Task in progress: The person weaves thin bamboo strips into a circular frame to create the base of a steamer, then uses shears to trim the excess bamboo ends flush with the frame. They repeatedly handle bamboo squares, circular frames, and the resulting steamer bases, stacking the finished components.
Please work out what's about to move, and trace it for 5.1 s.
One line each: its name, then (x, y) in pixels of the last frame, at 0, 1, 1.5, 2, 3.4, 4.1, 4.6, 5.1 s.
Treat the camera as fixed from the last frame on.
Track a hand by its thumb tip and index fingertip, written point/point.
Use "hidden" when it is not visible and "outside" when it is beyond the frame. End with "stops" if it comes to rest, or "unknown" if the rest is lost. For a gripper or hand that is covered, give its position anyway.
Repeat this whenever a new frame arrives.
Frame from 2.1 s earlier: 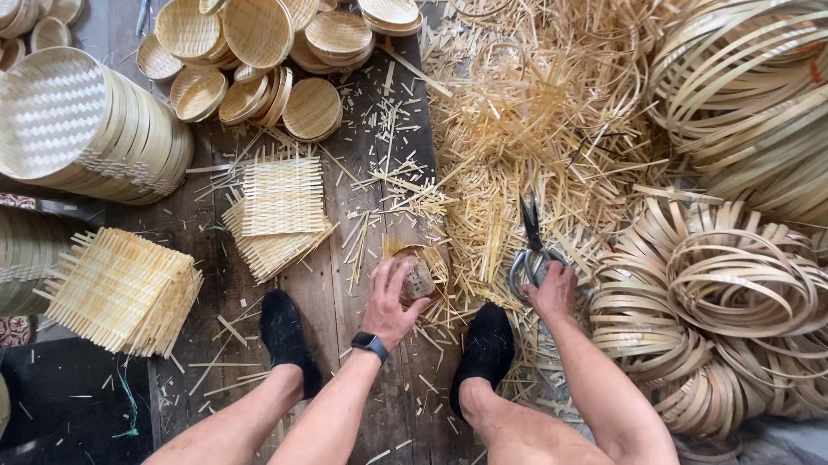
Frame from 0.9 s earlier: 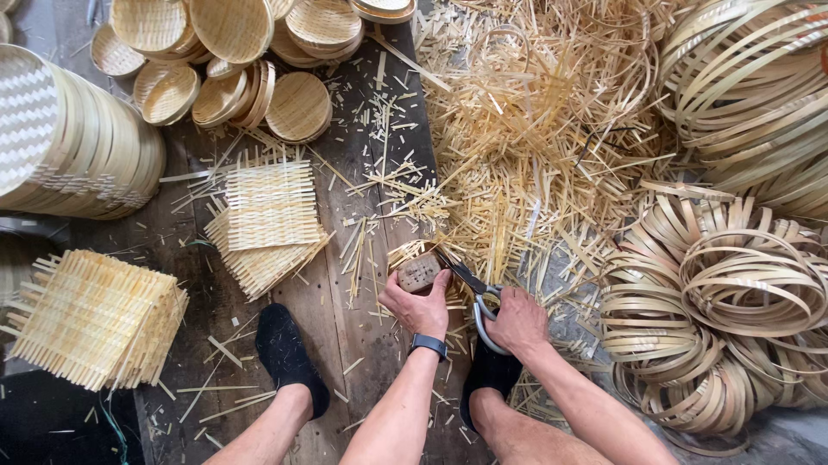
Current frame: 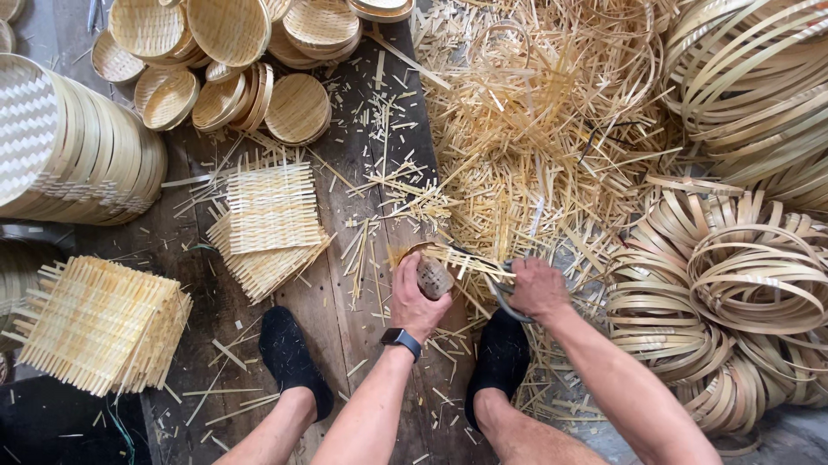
large metal shears: (498, 274) (499, 273) (490, 275) (494, 278) (509, 250) (531, 241) stops
round wooden mold with block handle: (431, 275) (432, 273) (431, 278) (426, 277) (420, 278) (434, 308) (428, 287) (436, 297)
round woven bamboo steamer base: (420, 257) (419, 253) (418, 256) (417, 258) (427, 271) (434, 291) (429, 286) (427, 274)
left hand: (446, 294)/(415, 254) (439, 292)/(423, 256) (422, 302)/(436, 263) (437, 299)/(421, 256) (421, 282)/(400, 253) (421, 269)/(420, 263) (408, 295)/(414, 295) (411, 298)/(411, 292)
right hand: (503, 286)/(520, 275) (510, 284)/(521, 265) (520, 279)/(521, 270) (515, 269)/(516, 269) (514, 268)/(535, 269) (455, 284)/(456, 280) (452, 291)/(454, 297) (447, 296)/(460, 283)

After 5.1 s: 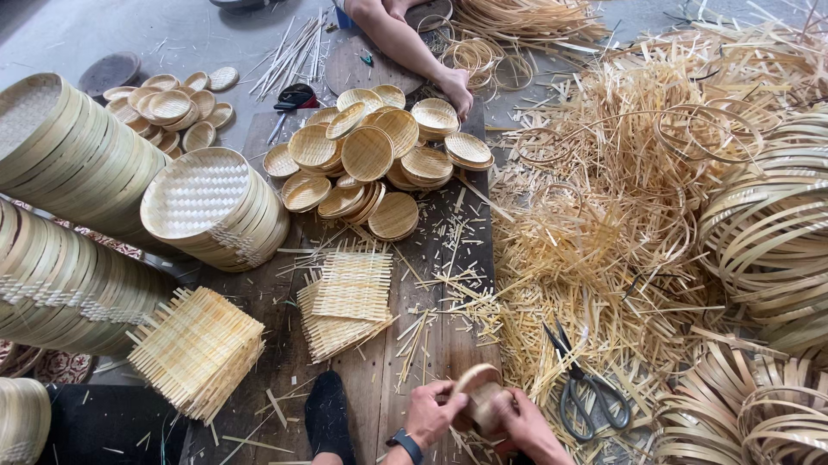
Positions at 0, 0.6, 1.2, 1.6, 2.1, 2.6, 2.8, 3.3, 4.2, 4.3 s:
round wooden mold with block handle: (481, 400) (477, 410) (502, 420) (466, 387) (461, 375) (461, 375) hidden hidden hidden hidden
round woven bamboo steamer base: (472, 385) (470, 395) (374, 181) (372, 165) stops
woven bamboo mat: (353, 284) (353, 284) (353, 284) (353, 284) (351, 289) (404, 320) (466, 380) (465, 385) (455, 386) (462, 392)
left hand: (458, 397)/(458, 393) (467, 371)/(471, 380) (396, 296)/(404, 296) (445, 370)/(440, 362) (337, 313)/(311, 307) (364, 336)/(354, 327) (434, 390)/(426, 381) (437, 386)/(428, 379) (429, 387)/(411, 374) (431, 382)/(403, 365)
right hand: (491, 404)/(502, 398) (477, 413)/(488, 411) (517, 402)/(513, 397) (486, 384)/(482, 384) (496, 407)/(491, 414) (506, 380)/(496, 382) (498, 381)/(495, 376) (495, 383)/(501, 370) outside outside

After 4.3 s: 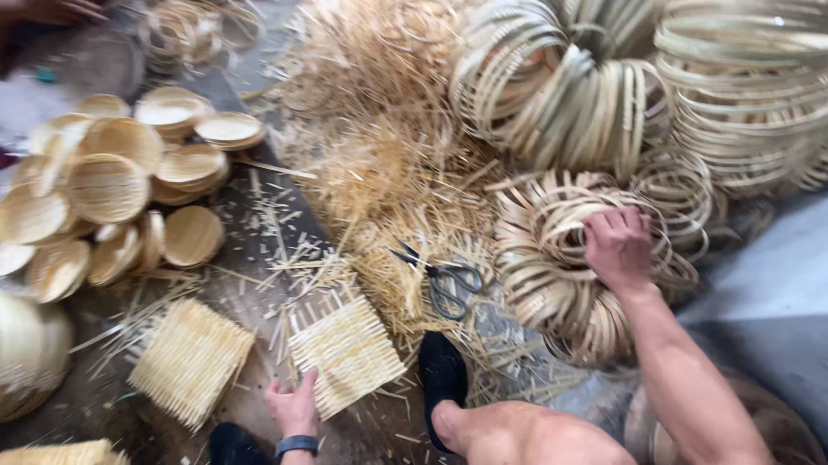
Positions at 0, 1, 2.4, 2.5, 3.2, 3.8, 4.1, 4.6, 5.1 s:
woven bamboo mat: (344, 354) (357, 354) (357, 354) (357, 354) (345, 352) (349, 356) (348, 352) (350, 343) (358, 342)
thin bamboo ring: (602, 217) (364, 454) (311, 362) (313, 359) (344, 354) (349, 359) (348, 357) (347, 349) (353, 345)
left hand: (308, 368)/(273, 374) (279, 370)/(313, 403) (268, 345)/(267, 367) (255, 345)/(265, 358) (316, 366)/(310, 366) (320, 373)/(313, 371) (322, 373)/(315, 373) (319, 335)/(316, 330) (331, 324)/(331, 326)
right hand: (588, 230)/(591, 227) (306, 430)/(309, 416) (320, 320)/(341, 334) (331, 325)/(339, 333) (364, 333)/(368, 325) (366, 336)/(370, 329) (367, 334)/(372, 326) (356, 373)/(370, 392) (356, 368)/(371, 387)

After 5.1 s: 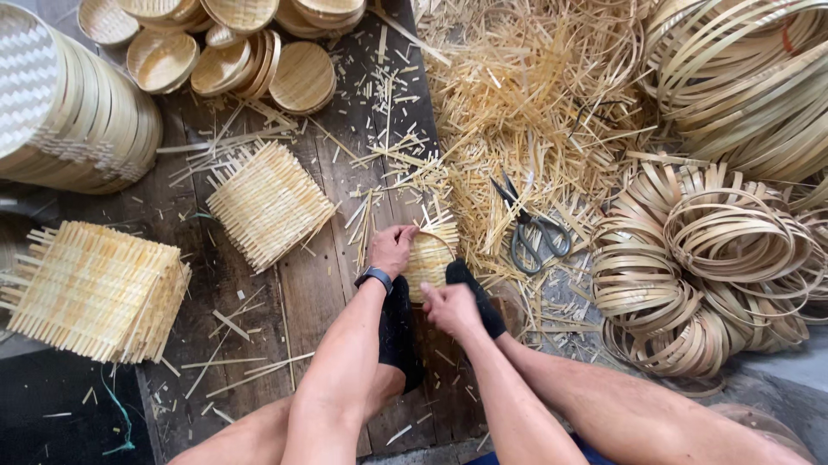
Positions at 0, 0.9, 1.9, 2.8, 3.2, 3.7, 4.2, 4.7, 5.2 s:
large metal shears: (527, 222) (527, 222) (519, 217) (481, 260) (485, 250) (486, 250) (489, 249) (489, 247) (488, 242)
round wooden mold with block handle: hidden hidden (427, 242) (424, 248) (427, 251) stops
woven bamboo mat: (431, 256) (409, 254) (426, 227) (417, 235) (419, 236) stops
thin bamboo ring: (428, 257) (408, 255) (424, 236) (421, 242) (423, 245) stops
left hand: (414, 227)/(410, 229) (374, 239)/(371, 239) (432, 287)/(431, 262) (440, 259)/(405, 235) (440, 265)/(412, 234) (437, 272)/(421, 233) (449, 266)/(428, 233) (440, 276)/(427, 234) (441, 274)/(420, 234)
right hand: (426, 280)/(432, 303) (590, 205)/(611, 198) (526, 260)/(543, 232) (491, 279)/(509, 261) (495, 262)/(511, 246) (498, 258)/(513, 253) (496, 258)/(511, 254) (497, 256)/(513, 248) (492, 260)/(515, 245)

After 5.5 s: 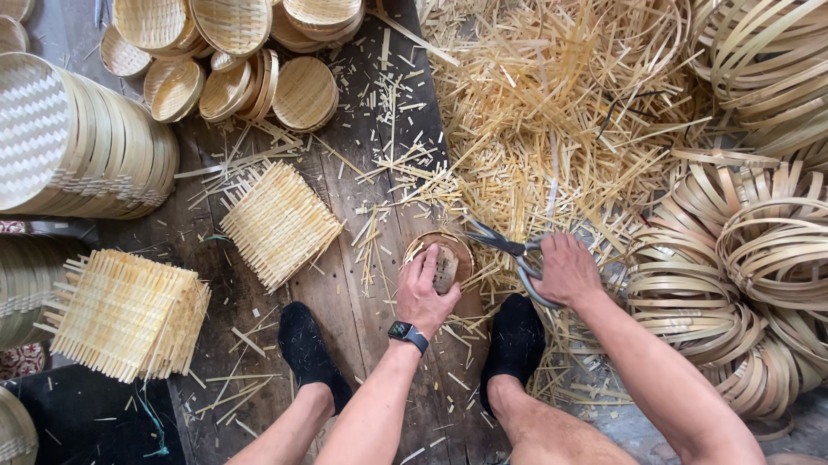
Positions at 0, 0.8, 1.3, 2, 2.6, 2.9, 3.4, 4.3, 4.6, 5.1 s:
large metal shears: (517, 252) (502, 257) (493, 260) (513, 254) (498, 257) (538, 237) stops
round wooden mold with block handle: (444, 266) (447, 272) (438, 275) (437, 276) (440, 278) (435, 279) (447, 294) (451, 282) (456, 282) (487, 272)
woven bamboo mat: (439, 249) (438, 255) (435, 257) (435, 260) (438, 262) (435, 267) (448, 274) (438, 263) (441, 264) (274, 132)
thin bamboo ring: (439, 260) (439, 265) (436, 267) (435, 270) (438, 272) (435, 275) (448, 279) (439, 268) (441, 266) (274, 132)
left hand: (453, 285)/(433, 244) (441, 297)/(444, 255) (457, 287)/(434, 256) (454, 294)/(420, 254) (451, 303)/(431, 254) (424, 269)/(397, 245) (430, 264)/(429, 258) (419, 285)/(418, 274) (420, 264)/(423, 251) (267, 213)/(285, 204)
right hand: (518, 270)/(546, 247) (527, 262)/(532, 257) (515, 268)/(525, 257) (515, 271)/(536, 250) (512, 274)/(531, 253) (537, 262)/(565, 256) (467, 269)/(466, 265) (476, 269)/(470, 279) (445, 288)/(459, 274) (495, 274)/(484, 269)

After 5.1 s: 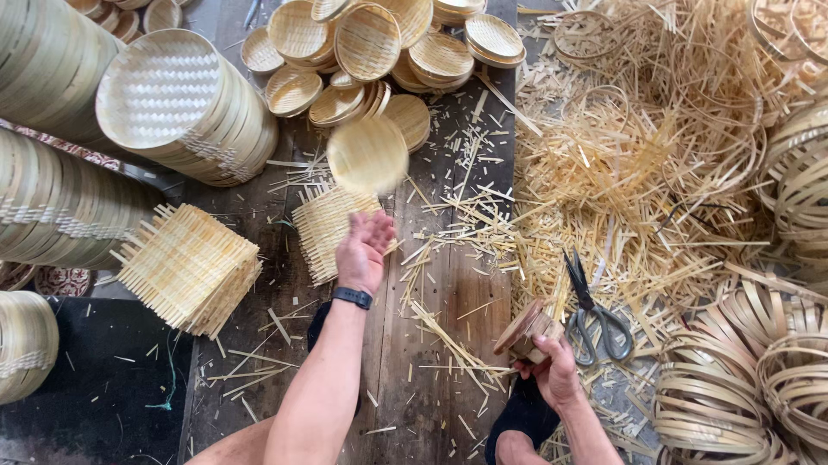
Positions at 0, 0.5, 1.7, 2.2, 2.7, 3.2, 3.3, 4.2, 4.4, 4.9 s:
round wooden mold with block handle: (529, 332) (474, 311) (466, 306) (466, 306) hidden hidden hidden hidden hidden hidden
woven bamboo mat: (367, 155) (313, 63) stops
woven bamboo mat: (331, 229) (331, 229) (348, 233) (351, 235) (458, 295) (471, 305) (473, 304) (523, 322) stops
thin bamboo ring: (367, 155) (313, 63) stops
left hand: (351, 222)/(367, 219) (447, 302)/(439, 290) (349, 262)/(341, 241) (323, 260)/(317, 262) (419, 286)/(410, 272) (439, 310)/(429, 299) (440, 310)/(431, 300) (438, 279)/(420, 263) (434, 271)/(417, 258) (557, 325)/(550, 300)
right hand: (540, 336)/(528, 328) (495, 322)/(491, 312) (505, 326)/(496, 332) (507, 330)/(498, 332) (520, 305)/(506, 305) (502, 303)/(509, 294) (506, 302)/(516, 294) (773, 418)/(805, 426) (825, 441)/(825, 442) outside

